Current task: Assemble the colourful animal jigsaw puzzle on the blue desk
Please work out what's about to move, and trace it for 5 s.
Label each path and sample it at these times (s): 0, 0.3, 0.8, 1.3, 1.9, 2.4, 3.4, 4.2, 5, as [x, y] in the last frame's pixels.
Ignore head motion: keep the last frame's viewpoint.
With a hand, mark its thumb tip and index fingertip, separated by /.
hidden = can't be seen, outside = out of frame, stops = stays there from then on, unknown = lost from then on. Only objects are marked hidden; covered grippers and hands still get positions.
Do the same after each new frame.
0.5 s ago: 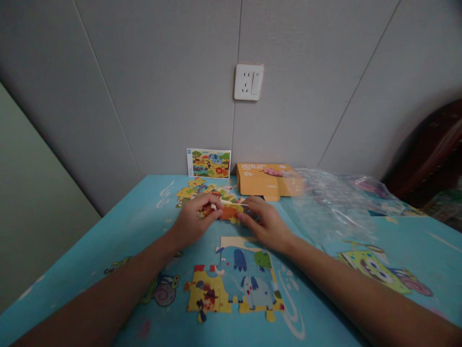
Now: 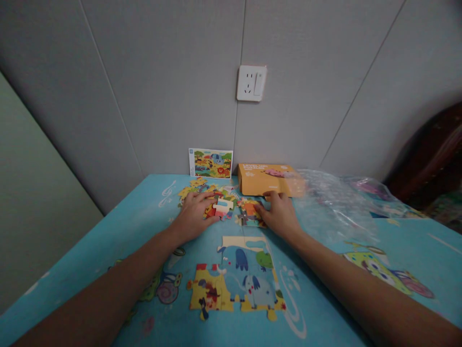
cream, red and blue puzzle piece: [223, 206] [224, 206] [231, 223] [211, 248] [209, 251] [209, 253] [207, 258] [209, 252] [209, 252]
yellow puzzle piece with red spikes: hidden hidden hidden [211, 203] [211, 203] [211, 203] [211, 203] [212, 203] [232, 211]
left hand: [218, 216]/[219, 202] [219, 216]/[217, 204] [227, 220]/[230, 203] [218, 244]/[219, 238] [217, 244]/[215, 238] [215, 247]/[214, 239] [216, 256]/[217, 256] [212, 212]/[208, 207] [224, 227]/[226, 199]
right hand: [258, 204]/[264, 196] [253, 203]/[253, 200] [237, 220]/[246, 230] [230, 240]/[234, 244] [232, 247]/[228, 249] [233, 247]/[228, 249] [230, 266]/[221, 265] [237, 231]/[250, 246] [241, 212]/[254, 230]

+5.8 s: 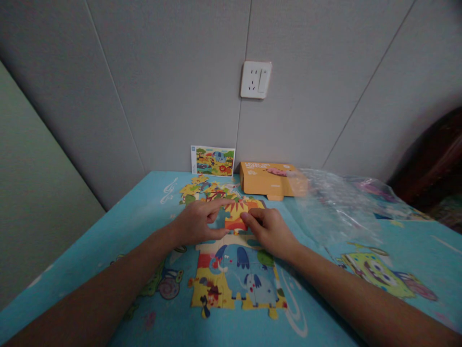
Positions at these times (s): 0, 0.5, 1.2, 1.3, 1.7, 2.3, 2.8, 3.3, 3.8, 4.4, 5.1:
yellow puzzle piece with red spikes: [235, 214] [237, 208] [254, 202] [252, 203] [251, 204] [251, 204] [250, 204] [250, 204] [250, 204] [250, 204] hidden
green and cream puzzle piece: hidden hidden hidden hidden [189, 200] [189, 199] [189, 199] [190, 198] [197, 195] [201, 198] [249, 206]
left hand: [223, 228]/[232, 202] [223, 219]/[228, 196] [209, 207]/[197, 202] [203, 204]/[192, 203] [195, 202]/[180, 202] [193, 202]/[180, 204] [189, 204]/[182, 204] [189, 205]/[181, 205] [189, 199]/[187, 197] [200, 203]/[188, 200] [212, 201]/[210, 204]
right hand: [242, 215]/[255, 232] [244, 211]/[252, 227] [262, 201]/[263, 216] [263, 201]/[266, 218] [261, 201]/[266, 217] [259, 203]/[263, 220] [258, 204]/[263, 221] [256, 204]/[264, 220] [256, 205]/[263, 221] [256, 204]/[263, 220] [255, 201]/[261, 213]

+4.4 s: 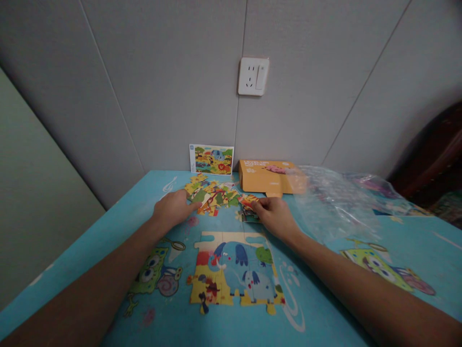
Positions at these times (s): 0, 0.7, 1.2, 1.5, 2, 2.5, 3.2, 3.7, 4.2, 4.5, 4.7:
green and cream puzzle piece: [200, 197] [248, 204] [250, 205] [250, 205] [251, 205] [251, 205] [251, 204] [250, 204] hidden hidden hidden
yellow puzzle piece with orange animal: hidden [211, 205] [209, 205] [209, 206] [209, 206] [210, 206] [209, 207] [213, 211] [223, 208] stops
left hand: [199, 202]/[188, 199] [211, 200]/[209, 202] [206, 205]/[200, 201] [214, 211]/[203, 203] [215, 215]/[205, 205] [214, 215]/[204, 206] [213, 214]/[204, 206] [215, 215]/[204, 206] [216, 206]/[213, 202] stops
right hand: [254, 202]/[262, 218] [253, 199]/[260, 211] [258, 202]/[264, 204] [259, 203]/[264, 206] [262, 203]/[264, 204] [260, 203]/[263, 205] [260, 203]/[264, 205] [259, 203]/[263, 206] [244, 213]/[242, 208] [238, 221]/[233, 221] [239, 220]/[235, 217]

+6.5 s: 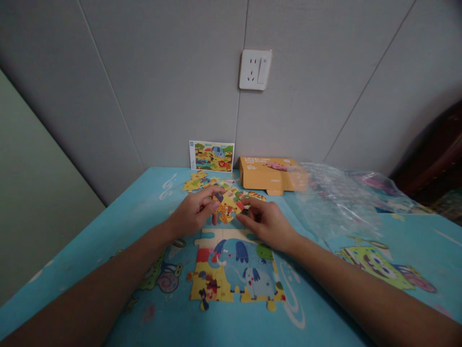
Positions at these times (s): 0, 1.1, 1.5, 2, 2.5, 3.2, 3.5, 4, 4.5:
yellow puzzle piece with orange animal: [230, 205] [257, 194] [252, 200] [250, 201] [250, 201] [251, 199] stops
yellow puzzle piece with green bush and green back: [193, 184] [193, 184] [193, 184] [190, 186] [188, 178] [231, 210] [232, 211] [230, 217] [230, 218]
left hand: [219, 203]/[225, 193] [206, 193]/[207, 187] [203, 199]/[201, 193] [196, 190]/[188, 185] [179, 179]/[180, 185] [220, 203]/[212, 214] [222, 206]/[212, 218] [219, 214]/[208, 220] [220, 214]/[206, 219]
right hand: [239, 217]/[238, 213] [266, 191]/[267, 199] [262, 198]/[267, 206] [261, 197]/[266, 204] [257, 197]/[262, 206] [243, 211]/[250, 221] [244, 212]/[253, 220] [240, 218]/[250, 226] [239, 220]/[250, 227]

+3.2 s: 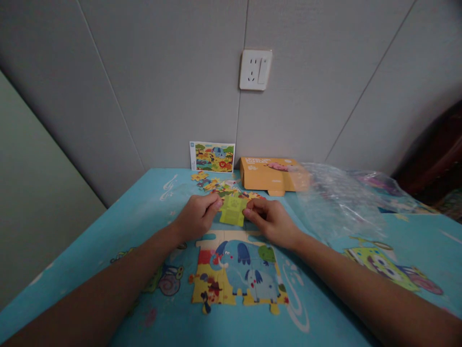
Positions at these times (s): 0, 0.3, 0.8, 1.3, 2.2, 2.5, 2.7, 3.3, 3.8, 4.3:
yellow puzzle piece with green bush and green back: [233, 211] [234, 213] [232, 218] [232, 220] [230, 218] [232, 207] [235, 210] [243, 204] [242, 205] [259, 191]
left hand: [221, 204]/[213, 216] [223, 208]/[213, 220] [220, 216]/[210, 222] [221, 216]/[207, 220] [231, 221]/[213, 225] [224, 197]/[215, 218] [228, 208]/[219, 228] [229, 207]/[216, 226] [228, 210]/[215, 227] [211, 202]/[210, 197]
right hand: [244, 212]/[252, 222] [245, 213]/[254, 221] [241, 219]/[252, 227] [241, 221]/[252, 228] [241, 217]/[251, 228] [244, 216]/[236, 200] [244, 209]/[259, 225] [256, 199]/[265, 216] [254, 200]/[264, 218] [267, 186]/[271, 199]

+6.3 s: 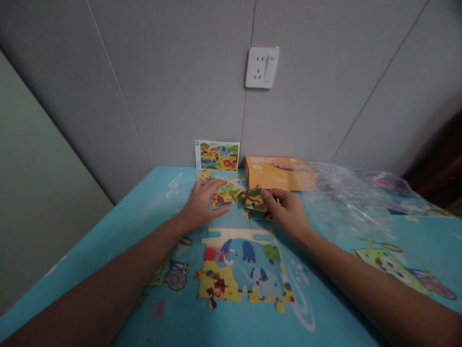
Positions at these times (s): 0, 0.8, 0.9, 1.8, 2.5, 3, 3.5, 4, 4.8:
yellow and green puzzle piece with dark blue patch: hidden hidden hidden hidden [224, 195] [226, 195] [214, 187] [232, 202] [239, 209]
left hand: [227, 208]/[228, 183] [207, 194]/[201, 184] [218, 197]/[216, 178] [211, 194]/[210, 189] [225, 213]/[230, 206] [222, 203]/[228, 203] [207, 187]/[210, 186] [225, 194]/[226, 193] [233, 201]/[237, 199]
right hand: [262, 192]/[265, 208] [263, 193]/[264, 208] [262, 194]/[264, 209] [257, 197]/[258, 212] [256, 199]/[259, 213] [256, 199]/[259, 213] [256, 199]/[259, 213] [254, 200]/[253, 207] [245, 210]/[255, 225]

